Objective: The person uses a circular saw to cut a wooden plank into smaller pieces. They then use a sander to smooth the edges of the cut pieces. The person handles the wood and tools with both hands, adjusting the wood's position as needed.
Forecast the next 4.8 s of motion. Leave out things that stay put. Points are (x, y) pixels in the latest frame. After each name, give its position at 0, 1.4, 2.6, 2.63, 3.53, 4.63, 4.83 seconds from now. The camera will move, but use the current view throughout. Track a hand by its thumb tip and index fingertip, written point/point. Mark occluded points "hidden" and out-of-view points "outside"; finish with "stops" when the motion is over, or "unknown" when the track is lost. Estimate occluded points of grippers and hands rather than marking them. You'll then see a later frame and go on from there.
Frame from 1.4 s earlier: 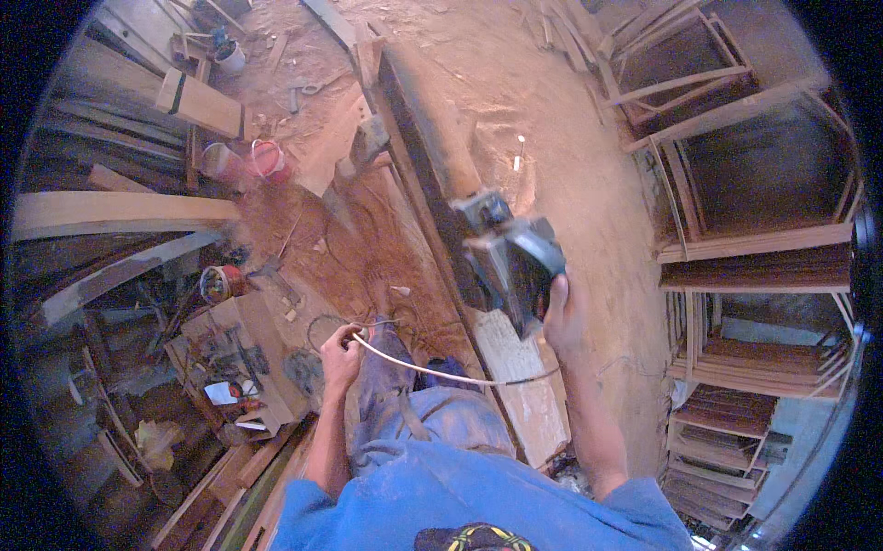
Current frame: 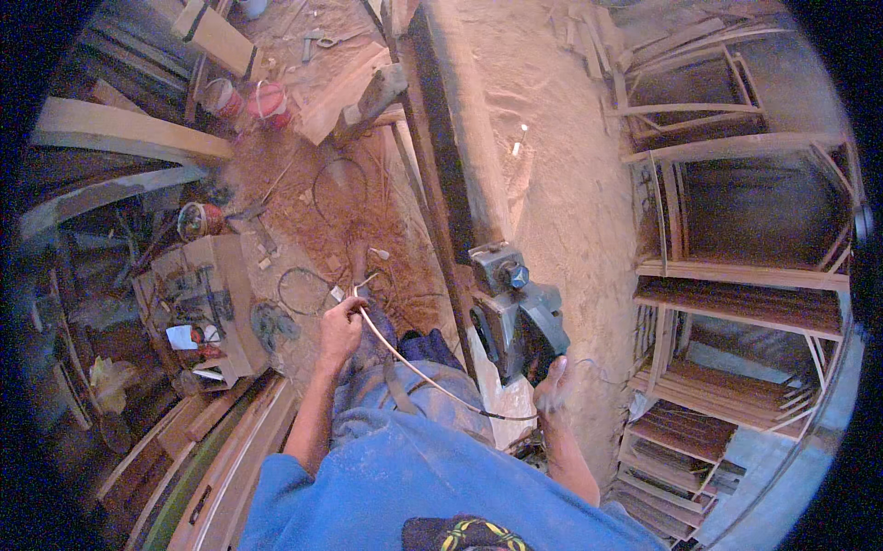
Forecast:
electric hand planer: (516, 317) (452, 61) (508, 304) (508, 304) (453, 25) (526, 366) (513, 362)
white power cord: (421, 375) (410, 255) (402, 374) (402, 373) (423, 229) (427, 349) (501, 426)
left hand: (353, 313)/(363, 302) (312, 274)/(319, 260) (332, 325)/(343, 315) (333, 326)/(344, 317) (326, 259)/(332, 245) (393, 295)/(394, 264) (455, 281)/(435, 224)
right hand: (554, 354)/(546, 341) (493, 31)/(488, 50) (547, 342)/(538, 333) (546, 341)/(537, 333) outside/(491, 17) (553, 377)/(538, 390) (528, 366)/(517, 377)

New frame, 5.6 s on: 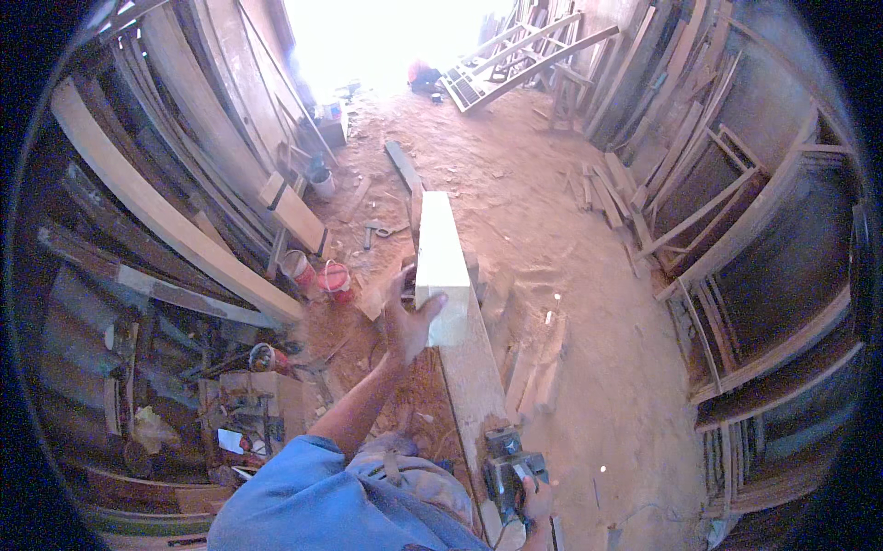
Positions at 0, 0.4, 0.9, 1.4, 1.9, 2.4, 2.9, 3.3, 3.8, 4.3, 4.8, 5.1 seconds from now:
electric hand planer: (510, 471) (509, 471) (511, 467) (515, 467) (515, 467) (516, 469) (506, 444) (488, 418) (490, 413) (471, 363) (465, 361) (472, 333)
short wooden beam: (441, 262) (435, 255) (435, 252) (448, 249) (447, 256) (451, 306) (436, 288) stops
left hand: (443, 298)/(413, 270) (435, 262)/(414, 242) (438, 255)/(415, 237) (448, 253)/(420, 235) (454, 271)/(424, 239) (465, 406)/(460, 365) (446, 399)/(445, 374) (481, 394)/(492, 373) (482, 382)/(493, 361) (317, 465)/(315, 427) (281, 502)/(292, 507) (382, 497)/(407, 488)
right hand: (524, 478)/(520, 490) (524, 477)/(518, 482) (527, 473)/(518, 483) (531, 475)/(524, 482) (533, 478)/(529, 480) (531, 479)/(528, 486) (501, 472)/(517, 461) (509, 424)/(507, 415) (513, 415)/(510, 405) (490, 397)/(487, 388) (500, 366)/(495, 360) (497, 328)/(506, 325)

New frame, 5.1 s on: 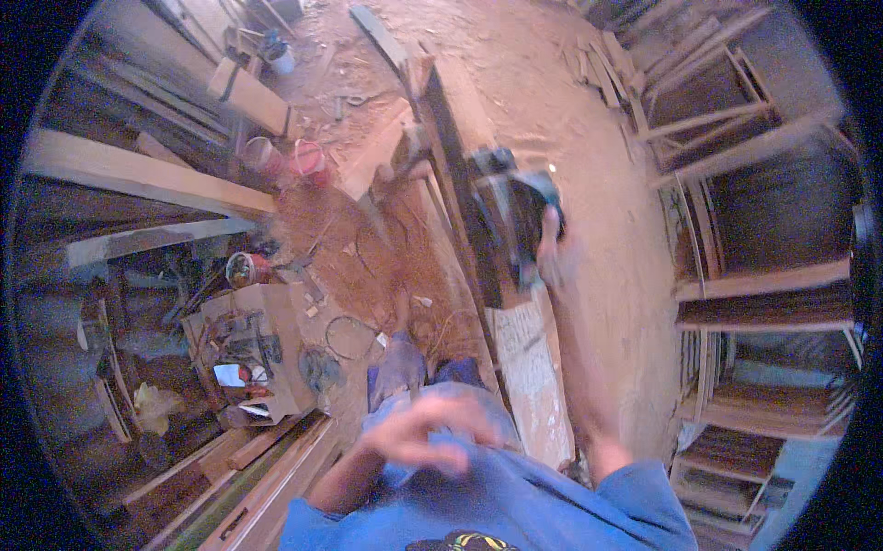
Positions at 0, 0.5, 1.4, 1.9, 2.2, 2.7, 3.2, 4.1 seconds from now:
electric hand planer: (513, 214) (545, 338) (522, 344) (497, 179) (527, 320) (526, 284) (487, 144) (497, 176)
white power cord: (543, 437) (543, 437) (543, 437) (543, 437) (543, 437) (543, 437) (505, 338) (441, 319)
left hand: (463, 466)/(487, 445) (352, 377)/(347, 375) (367, 384)/(361, 381) (361, 369)/(357, 366) (359, 387)/(355, 385) (424, 359)/(420, 341) (482, 392)/(487, 382) (397, 301)/(396, 298)
right hand: (549, 210)/(551, 205) (575, 364)/(571, 354) (555, 383)/(552, 368) (526, 167)/(524, 169) (562, 349)/(564, 337) (556, 310)/(556, 303) (517, 136)/(516, 150) (533, 188)/(524, 197)

